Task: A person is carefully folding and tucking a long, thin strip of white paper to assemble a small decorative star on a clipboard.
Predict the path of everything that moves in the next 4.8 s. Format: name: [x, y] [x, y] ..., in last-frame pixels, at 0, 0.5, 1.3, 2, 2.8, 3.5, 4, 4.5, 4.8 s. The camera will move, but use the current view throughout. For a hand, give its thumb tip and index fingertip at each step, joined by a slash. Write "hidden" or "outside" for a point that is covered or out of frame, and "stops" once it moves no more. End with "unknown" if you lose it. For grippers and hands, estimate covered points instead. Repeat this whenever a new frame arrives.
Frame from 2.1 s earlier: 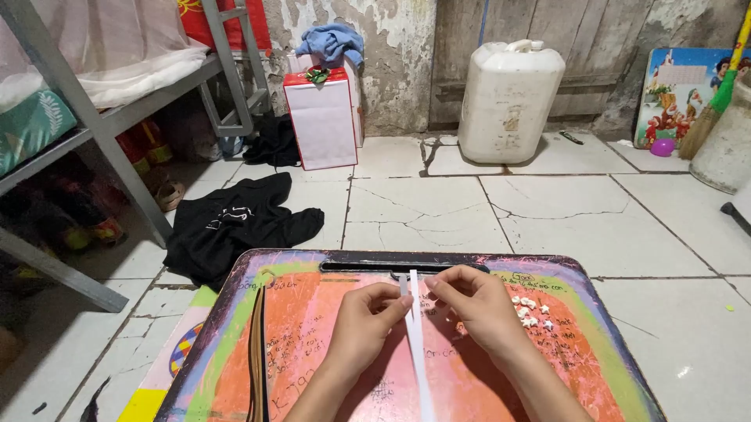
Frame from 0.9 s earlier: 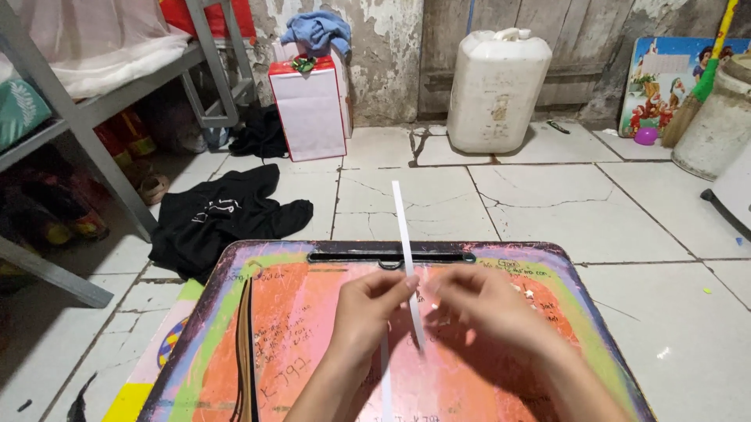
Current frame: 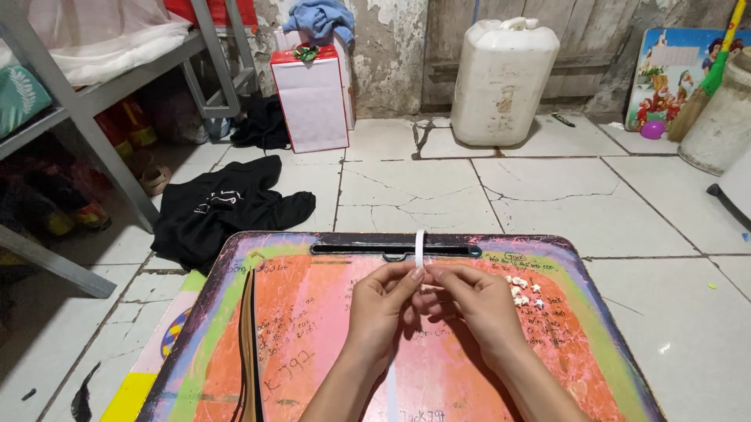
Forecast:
white paper strip: [419, 256] [426, 246] [431, 259] [448, 258] [450, 257] [427, 260] [432, 263] [424, 257] [421, 256]
left hand: [421, 272]/[423, 269] [427, 271]/[429, 271] [434, 275]/[440, 282] [433, 272]/[432, 275] [436, 285]/[441, 275] [426, 279]/[425, 280] [423, 286]/[428, 290] [426, 275]/[424, 277] [416, 262]/[419, 273]
right hand: [432, 272]/[420, 274] [433, 270]/[433, 270] [437, 267]/[430, 269] [437, 275]/[442, 285] [441, 272]/[446, 288] [424, 287]/[426, 281] [436, 286]/[430, 279] [436, 270]/[429, 277] [437, 275]/[431, 282]

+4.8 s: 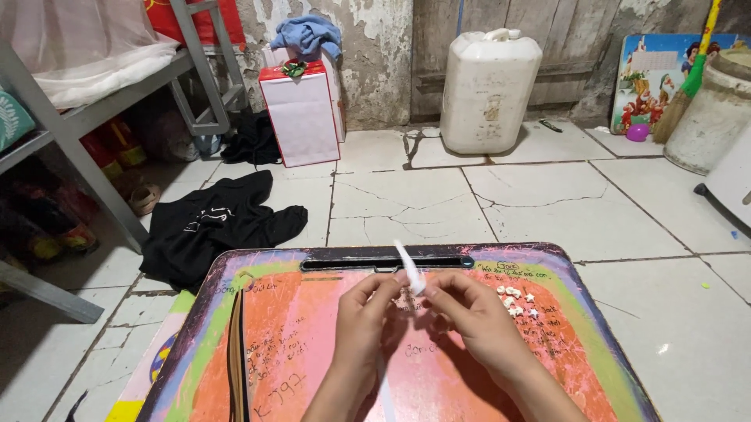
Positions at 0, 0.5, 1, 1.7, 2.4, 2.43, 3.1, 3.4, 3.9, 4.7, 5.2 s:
white paper strip: [412, 271] [396, 266] [394, 272] [405, 271] [404, 268] [404, 268] [407, 263] [404, 269] [405, 272] [421, 272] [406, 270]
left hand: [407, 277]/[410, 288] [397, 272]/[394, 285] [405, 273]/[406, 288] [413, 282]/[412, 291] [416, 287]/[412, 291] [416, 287]/[413, 291] [418, 286]/[416, 287] [411, 280]/[413, 288] [414, 283]/[410, 290] [424, 294]/[424, 300] [410, 281]/[410, 290]
right hand: [428, 289]/[423, 297] [413, 305]/[413, 314] [415, 304]/[414, 316] [419, 298]/[416, 310] [424, 294]/[423, 292] [423, 295]/[423, 291] [421, 295]/[417, 292] [420, 298]/[414, 292] [417, 303]/[415, 303] [430, 286]/[427, 291] [421, 297]/[418, 293]

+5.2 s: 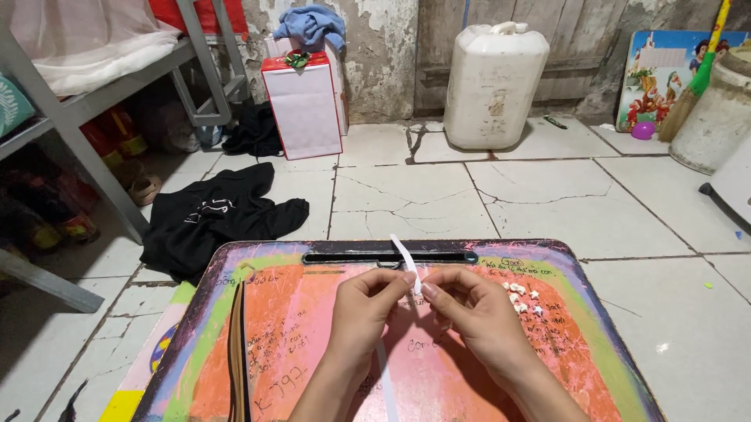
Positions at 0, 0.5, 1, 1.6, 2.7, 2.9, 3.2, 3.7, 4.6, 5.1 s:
white paper strip: [411, 264] [415, 268] [423, 270] [416, 265] [413, 262] [415, 262] [422, 261] [424, 272] [429, 270] [410, 270]
left hand: [414, 275]/[415, 285] [417, 277]/[414, 283] [419, 278]/[423, 293] [419, 278]/[423, 287] [414, 274]/[415, 281] [416, 275]/[418, 281] [413, 274]/[421, 277] [431, 291]/[425, 295] [422, 295]/[423, 296] [414, 275]/[413, 286]
right hand: [425, 292]/[422, 287] [424, 291]/[422, 291] [429, 289]/[424, 292] [429, 288]/[426, 284] [423, 294]/[421, 291] [424, 292]/[421, 291] [429, 289]/[427, 292] [433, 282]/[430, 294] [437, 280]/[430, 284] [426, 287]/[419, 296]

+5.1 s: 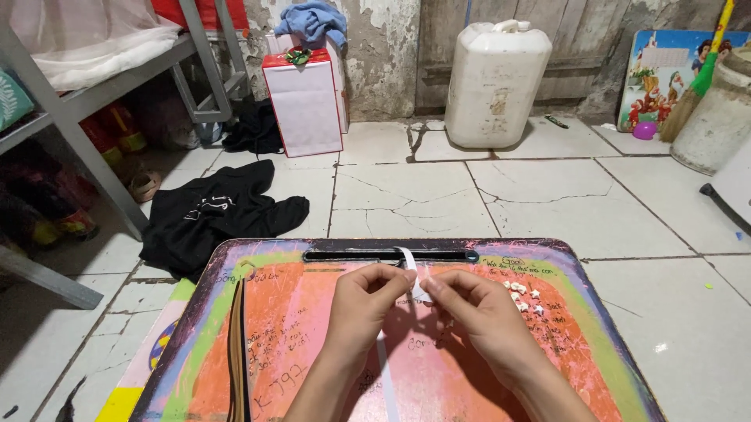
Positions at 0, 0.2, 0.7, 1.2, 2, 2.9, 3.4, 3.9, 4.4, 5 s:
white paper strip: [412, 267] [414, 267] [427, 264] [423, 267] [414, 259] [419, 255] [411, 255] [425, 258] [424, 258] [413, 257]
left hand: [415, 273]/[415, 283] [416, 273]/[412, 285] [431, 288]/[425, 294] [423, 282]/[423, 286] [420, 273]/[419, 276] [430, 275]/[434, 280] [414, 269]/[423, 274] [427, 274]/[429, 280] [429, 271]/[433, 276] [432, 275]/[436, 282]
right hand: [427, 285]/[420, 294] [419, 293]/[416, 296] [434, 276]/[428, 286] [449, 271]/[424, 278] [432, 278]/[429, 284] [437, 280]/[441, 297] [441, 283]/[438, 299] [441, 277]/[432, 273] [440, 274]/[433, 272] [450, 261]/[436, 283]

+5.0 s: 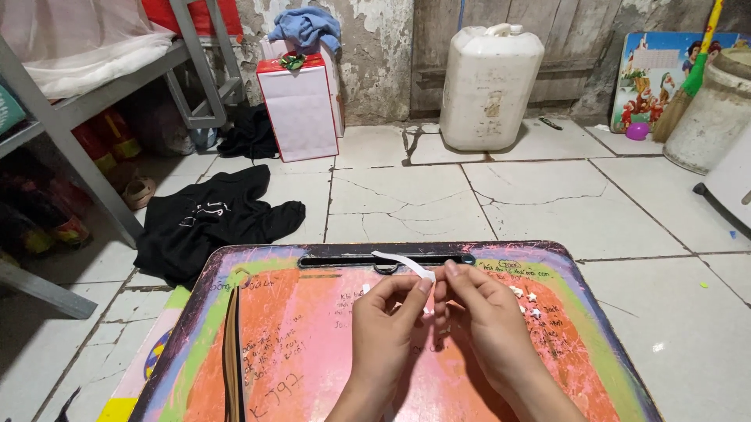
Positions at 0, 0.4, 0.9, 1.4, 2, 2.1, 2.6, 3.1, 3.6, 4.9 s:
white paper strip: [410, 263] [407, 267] [433, 274] [413, 301] [478, 280] [492, 262] [439, 267] [436, 263] [439, 269] [445, 299]
left hand: [429, 280]/[433, 287] [391, 270]/[397, 276] [427, 267]/[424, 279] [413, 259]/[415, 260] [422, 282]/[419, 282] [427, 288]/[422, 290] [436, 306]/[430, 310] [434, 303]/[430, 307] [435, 307]/[430, 312] [421, 301]/[423, 314]
right hand: [446, 266]/[433, 289] [441, 276]/[433, 286] [440, 268]/[427, 270] [418, 290]/[418, 245] [430, 268]/[429, 281] [428, 268]/[427, 283] [447, 270]/[447, 292] [438, 289]/[432, 296] [435, 286]/[432, 301] [431, 318]/[421, 299]

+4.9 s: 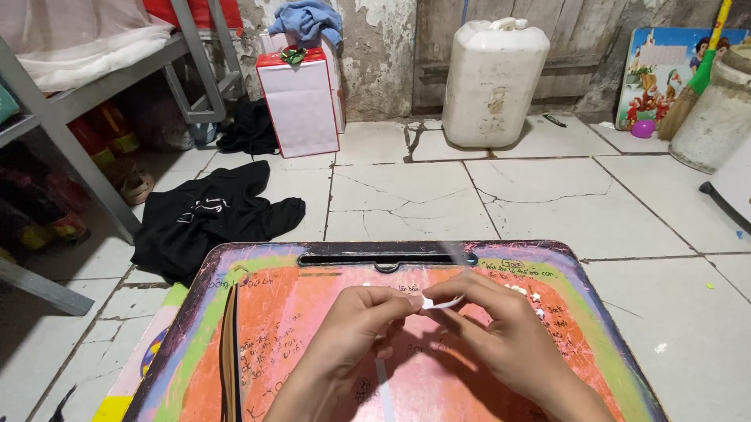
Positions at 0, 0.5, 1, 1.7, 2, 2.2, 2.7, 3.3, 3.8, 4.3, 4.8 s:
white paper strip: [448, 300] [454, 249] [447, 252] [441, 264] [432, 248] [426, 247] [440, 249] [460, 247] [455, 266] [445, 251] [443, 256]
left hand: [423, 302]/[424, 315] [431, 301]/[430, 312] [443, 306]/[433, 312] [438, 300]/[431, 307] [427, 285]/[439, 309] [423, 289]/[423, 307] [430, 295]/[432, 306] [442, 304]/[438, 309] [443, 307]/[444, 313] [438, 300]/[436, 307] [438, 301]/[437, 308]
right hand: [433, 319]/[423, 300] [439, 303]/[434, 305] [440, 294]/[435, 310] [438, 293]/[433, 304] [433, 298]/[427, 305] [432, 303]/[426, 301] [439, 299]/[437, 293] [448, 290]/[446, 303] [445, 284]/[449, 311] [445, 286]/[442, 297] [449, 282]/[444, 293]

